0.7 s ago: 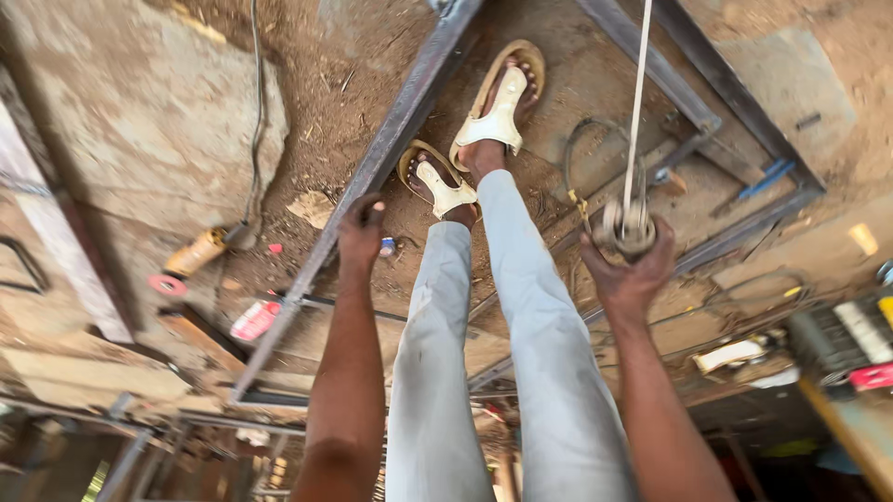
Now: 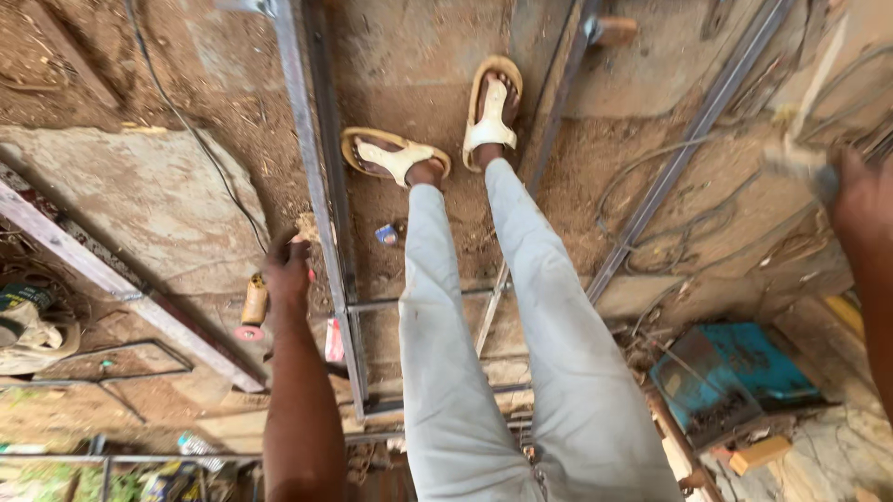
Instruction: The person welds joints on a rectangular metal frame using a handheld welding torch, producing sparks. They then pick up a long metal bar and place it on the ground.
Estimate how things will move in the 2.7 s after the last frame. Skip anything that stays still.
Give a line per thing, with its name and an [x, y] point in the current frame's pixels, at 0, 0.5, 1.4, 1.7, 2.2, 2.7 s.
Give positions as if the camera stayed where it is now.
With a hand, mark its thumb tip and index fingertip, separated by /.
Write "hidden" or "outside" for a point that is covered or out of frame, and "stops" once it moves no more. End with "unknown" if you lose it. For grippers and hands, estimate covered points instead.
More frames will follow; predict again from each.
welding electrode holder with rod: [805, 165] [843, 52] hidden hidden hidden hidden
rectangular metal frame: [537, 160] [537, 160] [537, 160] [537, 160] [514, 219] [509, 265]
left hand: [300, 243]/[297, 229] [359, 220]/[354, 211] [498, 333]/[493, 324] [618, 348]/[615, 343] [728, 294]/[731, 286] [736, 340]/[738, 324]
right hand: [814, 188]/[831, 148] [754, 111]/[777, 50] [630, 172]/[618, 150] [571, 193]/[554, 177] [549, 178]/[516, 167] [563, 238]/[531, 225]

